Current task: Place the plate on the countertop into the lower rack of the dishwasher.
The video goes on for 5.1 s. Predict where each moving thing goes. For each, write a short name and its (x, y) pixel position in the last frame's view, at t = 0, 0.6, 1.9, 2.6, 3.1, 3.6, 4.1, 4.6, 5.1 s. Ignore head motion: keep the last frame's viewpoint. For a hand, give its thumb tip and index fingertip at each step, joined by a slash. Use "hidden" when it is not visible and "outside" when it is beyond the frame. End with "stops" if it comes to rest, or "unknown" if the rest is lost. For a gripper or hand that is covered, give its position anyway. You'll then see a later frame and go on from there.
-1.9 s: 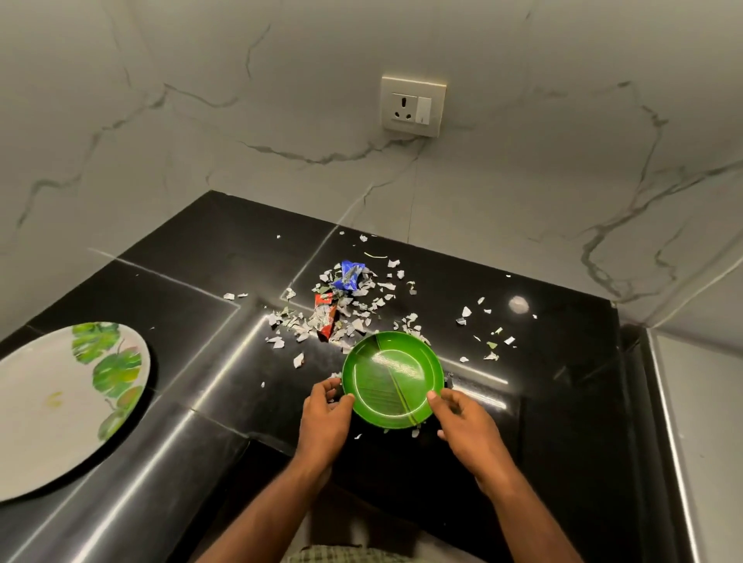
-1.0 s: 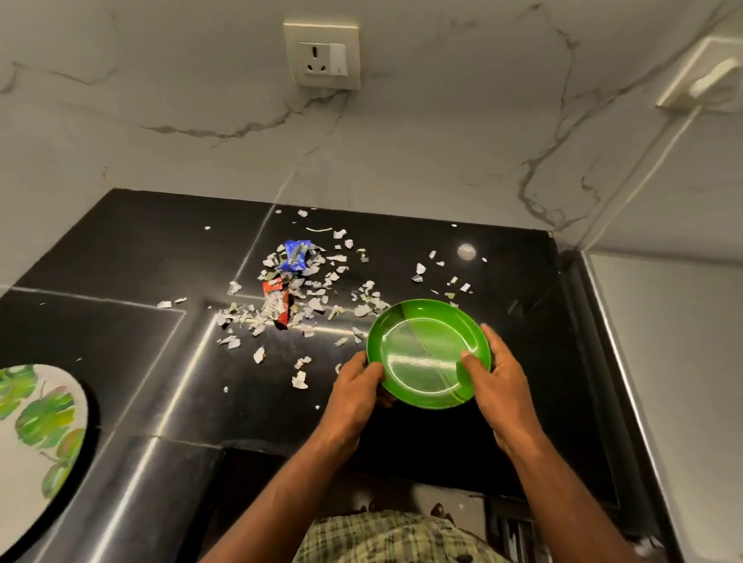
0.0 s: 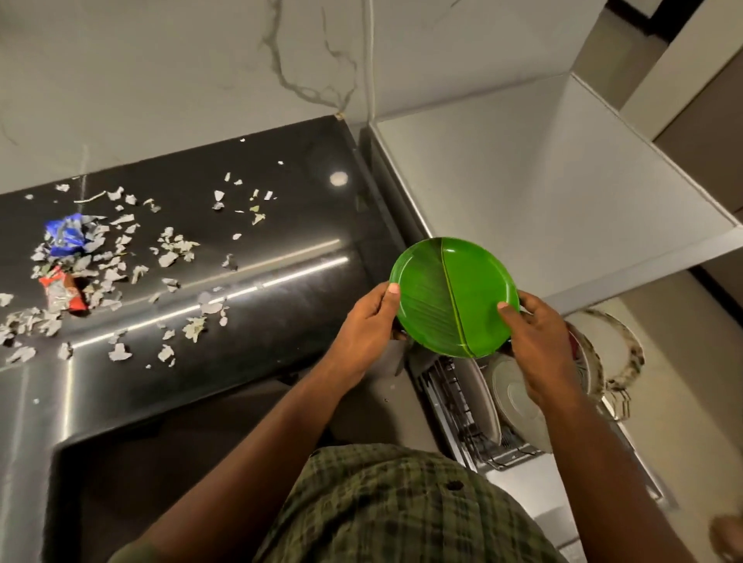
small green plate: (454, 297) (631, 379) (504, 418) (508, 416) (514, 407) (514, 407) (514, 407) hidden hidden
left hand: (397, 285)/(418, 295) (587, 353)/(581, 359) (497, 383)/(487, 379) (502, 378)/(495, 381) (530, 390)/(528, 399) (589, 357)/(584, 369) (507, 296)/(517, 297) (332, 304)/(348, 298) (192, 349)/(205, 341)
right hand: (501, 301)/(500, 289) (687, 393)/(683, 380) (520, 447)/(513, 444) (522, 444)/(518, 441) (565, 444)/(552, 442) (595, 369)/(573, 376) (547, 292)/(524, 306) (363, 289)/(347, 309) (206, 326)/(202, 346)

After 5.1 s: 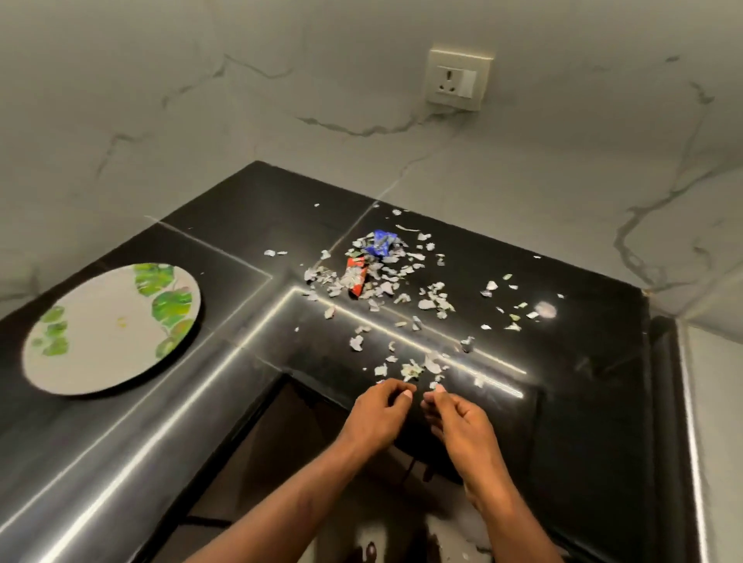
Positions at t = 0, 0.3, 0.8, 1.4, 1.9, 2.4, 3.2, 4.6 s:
white plate with green leaf print: (113, 329) (113, 329) (113, 329) (94, 315) (137, 280) (303, 267) (382, 260) (430, 310)
left hand: (411, 393)/(417, 391) (358, 356)/(364, 353) (240, 337)/(252, 345) (151, 349)/(159, 356) (163, 325)/(162, 319) (249, 293)/(256, 296) (330, 274)/(332, 269) (370, 315)/(369, 314)
right hand: (436, 388)/(419, 398) (372, 332)/(361, 351) (284, 289)/(281, 318) (218, 295)/(220, 320) (264, 280)/(260, 298) (391, 250)/(377, 262) (469, 269)/(455, 268) (508, 342)/(496, 343)

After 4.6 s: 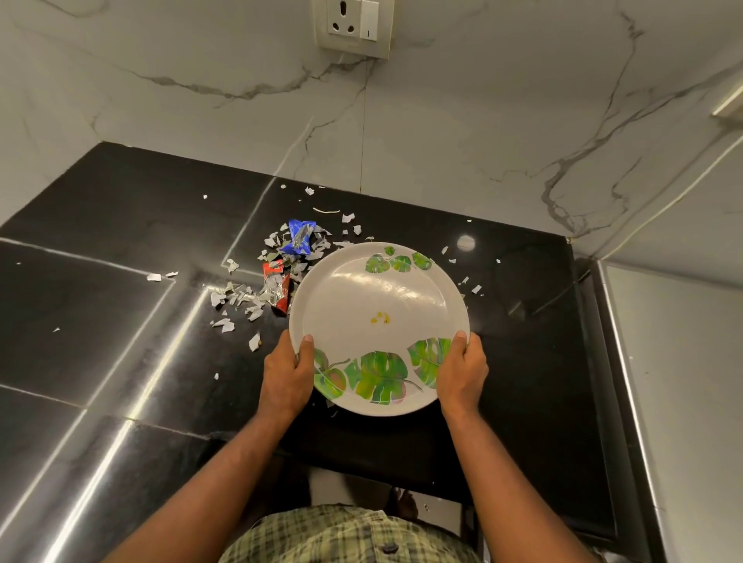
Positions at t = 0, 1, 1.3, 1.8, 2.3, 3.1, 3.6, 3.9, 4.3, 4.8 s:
white plate with green leaf print: (380, 329) (434, 355) (456, 369) (548, 479) (661, 552) outside outside outside outside outside
left hand: (307, 336)/(307, 332) (350, 355)/(356, 356) (376, 360)/(378, 354) (463, 431)/(474, 441) (568, 482)/(581, 487) outside outside outside outside outside
right hand: (464, 332)/(451, 334) (521, 342)/(497, 343) (552, 365)/(524, 363) (654, 531)/(623, 513) outside outside outside outside outside outside

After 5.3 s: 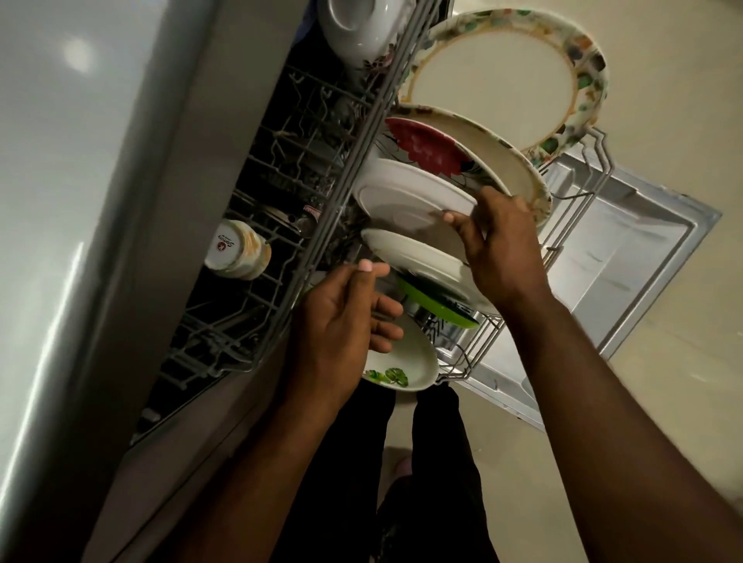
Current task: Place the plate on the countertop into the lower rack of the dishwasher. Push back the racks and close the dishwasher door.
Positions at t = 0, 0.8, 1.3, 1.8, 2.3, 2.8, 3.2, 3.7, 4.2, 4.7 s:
white plate with green leaf print: (418, 207) (435, 210) stops
left hand: (364, 263)/(391, 269) (357, 328)/(381, 325) outside outside unknown
right hand: (449, 214)/(469, 227) (474, 272)/(489, 235) outside/(363, 515) outside outside outside unknown

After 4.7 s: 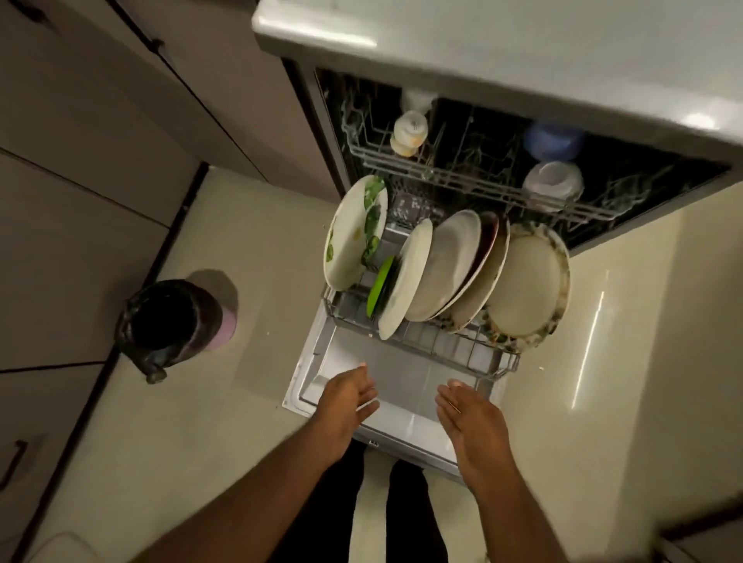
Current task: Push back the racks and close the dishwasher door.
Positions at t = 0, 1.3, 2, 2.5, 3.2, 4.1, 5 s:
lower dishwasher rack: (430, 296) (440, 266) (437, 265) (440, 266) (441, 273) (448, 272) (441, 260)
upper dishwasher rack: (493, 157) (493, 157) (493, 157) (493, 157) (493, 157) (472, 148) (475, 155)
left hand: (367, 369)/(374, 380) (401, 316)/(411, 312) (406, 317)/(408, 316) (402, 316)/(409, 318) (430, 289)/(441, 292) (458, 170)/(468, 173) (395, 294)/(398, 296)
right hand: (452, 388)/(447, 384) (462, 334)/(462, 331) (463, 335)/(460, 333) (462, 337)/(461, 334) (444, 339)/(438, 338) (445, 331)/(437, 328) (441, 325)/(433, 317)

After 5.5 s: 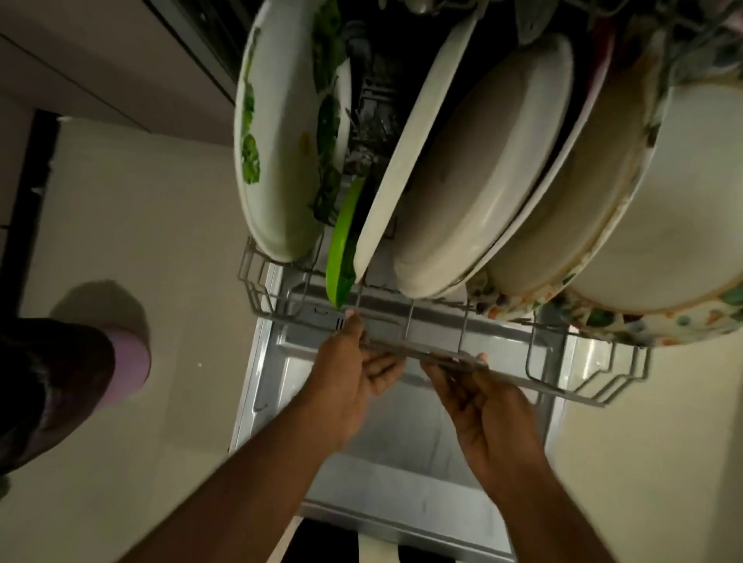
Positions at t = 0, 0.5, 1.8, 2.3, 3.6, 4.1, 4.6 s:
lower dishwasher rack: (453, 238) (477, 281) (442, 303) (455, 300) (456, 251) (478, 99) (478, 101)
left hand: (362, 321)/(380, 331) outside (322, 371)/(333, 374) (341, 378)/(344, 378) (349, 340)/(356, 337) (398, 159)/(405, 146) (382, 228)/(381, 216)
right hand: (470, 368)/(452, 359) (467, 364)/(457, 355) (450, 413)/(434, 418) (471, 413)/(452, 416) (478, 374)/(463, 373) (513, 173)/(516, 152) (477, 213)/(470, 200)

